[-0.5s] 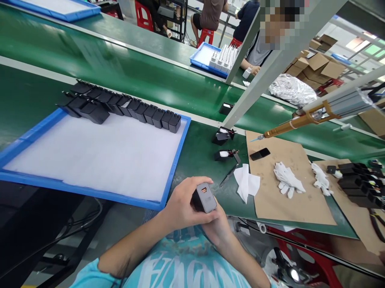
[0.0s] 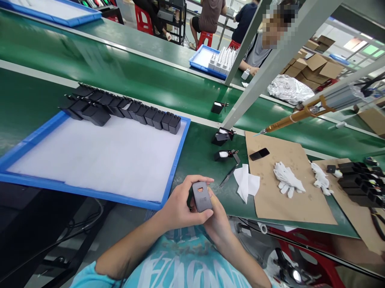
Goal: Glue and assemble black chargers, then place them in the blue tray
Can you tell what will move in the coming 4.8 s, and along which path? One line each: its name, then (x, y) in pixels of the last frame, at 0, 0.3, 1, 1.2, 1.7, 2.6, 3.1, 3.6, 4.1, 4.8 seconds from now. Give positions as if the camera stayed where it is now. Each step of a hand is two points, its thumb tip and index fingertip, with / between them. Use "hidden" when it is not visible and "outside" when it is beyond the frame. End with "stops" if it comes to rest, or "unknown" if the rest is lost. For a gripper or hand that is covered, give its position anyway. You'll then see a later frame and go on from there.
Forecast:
black charger: (202, 197) (200, 197) (201, 201) (202, 187) (130, 136) (101, 114) (108, 117) stops
black charger: (217, 107) (217, 107) (217, 107) (217, 107) (217, 107) (190, 114) (202, 185) (201, 183) (197, 189) (197, 194)
gold and silver glue dispenser: (308, 110) (308, 110) (308, 110) (308, 110) (308, 110) (308, 110) (308, 110) (310, 109) (322, 142) (356, 174)
left hand: (209, 211)/(208, 181) (207, 212)/(211, 182) (204, 210)/(211, 191) (199, 196)/(203, 176) (131, 142)/(134, 127) (108, 115)/(90, 98) (191, 190)/(192, 165) (200, 193)/(208, 172) (198, 192)/(200, 179) (202, 197)/(199, 185)
right hand: (208, 190)/(199, 193) (209, 190)/(205, 195) (211, 188)/(209, 189) (205, 184)/(211, 185) (186, 125)/(185, 118) (197, 120)/(189, 113) (231, 177)/(224, 167) (273, 129)/(293, 112) (281, 151)/(275, 141) (282, 192)/(250, 166)

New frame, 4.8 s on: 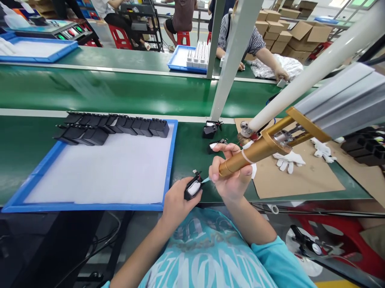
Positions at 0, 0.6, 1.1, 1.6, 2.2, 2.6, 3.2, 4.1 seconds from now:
black charger: (193, 188) (195, 183) (198, 184) (197, 182) (203, 177) (207, 180) (206, 179) (200, 181)
gold and silver glue dispenser: (288, 134) (282, 134) (280, 134) (288, 134) (298, 138) (298, 139) (300, 139) (291, 118)
left hand: (198, 190)/(194, 180) (199, 187)/(196, 176) (205, 186)/(200, 175) (204, 184)/(199, 170) (202, 179)/(206, 170) (207, 180)/(209, 172) (204, 181)/(204, 173) (192, 173)/(195, 168)
right hand: (250, 167)/(227, 151) (252, 166)/(228, 147) (249, 167)/(222, 156) (273, 161)/(240, 148) (280, 161)/(253, 153) (281, 163)/(254, 153) (282, 164)/(256, 154) (251, 152)/(260, 141)

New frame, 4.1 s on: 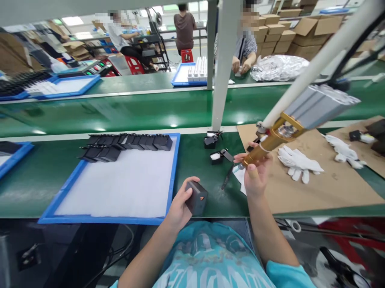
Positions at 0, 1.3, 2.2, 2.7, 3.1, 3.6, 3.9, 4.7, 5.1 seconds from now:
black charger: (196, 198) (121, 154) stops
black charger: (209, 142) (209, 143) (200, 193) (201, 196) (200, 198) (200, 194) (204, 194) (200, 191) (204, 192)
gold and silver glue dispenser: (284, 130) (283, 136) (278, 143) (267, 143) (271, 144) (269, 145) (265, 145) (279, 143) (285, 144)
left hand: (192, 188)/(196, 182) (209, 148)/(206, 141) (198, 194)/(194, 183) (206, 200)/(201, 187) (207, 201)/(202, 190) (207, 196)/(202, 186) (212, 196)/(206, 184) (204, 191)/(201, 176) (209, 192)/(210, 182)
right hand: (251, 165)/(260, 152) (251, 168)/(260, 153) (252, 174)/(249, 165) (241, 178)/(228, 160) (239, 177)/(226, 164) (240, 178)/(225, 159) (235, 179)/(218, 159) (259, 170)/(238, 158) (267, 169)/(248, 159)

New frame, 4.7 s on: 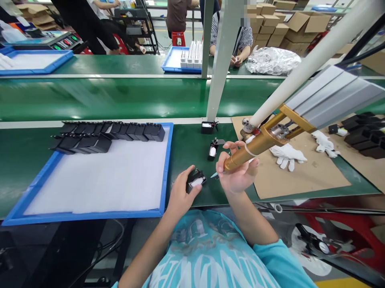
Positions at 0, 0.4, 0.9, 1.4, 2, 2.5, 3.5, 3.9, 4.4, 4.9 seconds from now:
black charger: (195, 181) (200, 181) (203, 180) (203, 180) (192, 187) (188, 179) (100, 142) (105, 142) (112, 142) (112, 142)
black charger: (208, 127) (208, 127) (208, 127) (208, 127) (208, 127) (208, 127) (208, 127) (208, 127) (203, 126) (192, 188)
gold and silver glue dispenser: (279, 130) (284, 131) (283, 130) (284, 130) (286, 126) (287, 123) (286, 128) (282, 129) (279, 134) (282, 128)
left hand: (199, 181)/(195, 167) (204, 181)/(204, 172) (206, 180)/(204, 172) (206, 179)/(205, 176) (187, 167)/(194, 171) (181, 167)/(190, 167) (116, 143)/(109, 133) (140, 136)/(127, 122) (204, 132)/(205, 125) (195, 194)/(194, 179)
right hand: (258, 157)/(236, 146) (264, 156)/(246, 147) (264, 155)/(248, 145) (265, 154)/(249, 144) (265, 154)/(251, 144) (261, 152)/(251, 142) (263, 155)/(252, 143) (262, 154)/(252, 144) (264, 158)/(253, 151) (260, 155)/(251, 149)

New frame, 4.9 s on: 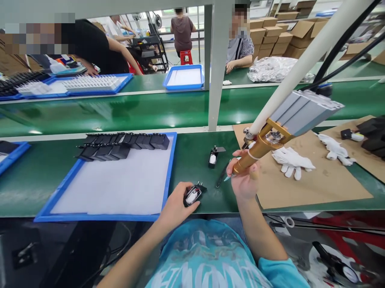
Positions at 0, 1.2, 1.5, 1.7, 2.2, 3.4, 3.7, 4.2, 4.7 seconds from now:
black charger: (192, 195) (193, 196) (192, 196) (193, 196) (197, 192) (198, 188) (202, 188) (196, 191) (196, 191)
gold and silver glue dispenser: (272, 136) (247, 143) (251, 141) (253, 143) (248, 142) (275, 135) (276, 135) (269, 116) (264, 81)
left hand: (195, 201)/(194, 186) (198, 197)/(193, 188) (199, 198)/(194, 190) (199, 198)/(193, 189) (203, 194)/(200, 184) (203, 188)/(201, 175) (210, 188)/(208, 181) (203, 193)/(199, 178) (200, 191)/(200, 180)
right hand: (253, 163)/(245, 157) (227, 174)/(210, 156) (230, 174)/(212, 167) (231, 174)/(215, 161) (225, 175)/(211, 164) (260, 165)/(247, 156) (262, 162)/(252, 154) (238, 154)/(248, 141) (207, 193)/(202, 182)

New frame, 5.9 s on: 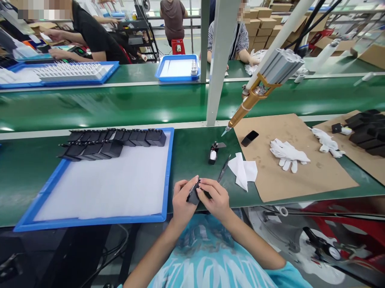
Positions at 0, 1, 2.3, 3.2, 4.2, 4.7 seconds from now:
black charger: (194, 194) (193, 192) (200, 187) (198, 183) (192, 182) (193, 181)
black tweezers: (223, 168) (223, 168) (223, 168) (223, 168) (237, 182) (231, 201)
left hand: (196, 189)/(197, 178) (195, 190)/(194, 179) (194, 179)/(200, 183) (193, 180)/(192, 184) (188, 182)/(187, 178) (189, 183)/(188, 179)
right hand: (201, 190)/(197, 188) (195, 188)/(191, 179) (208, 188)/(203, 176) (200, 202)/(201, 169) (230, 184)/(235, 180) (225, 204)/(235, 199)

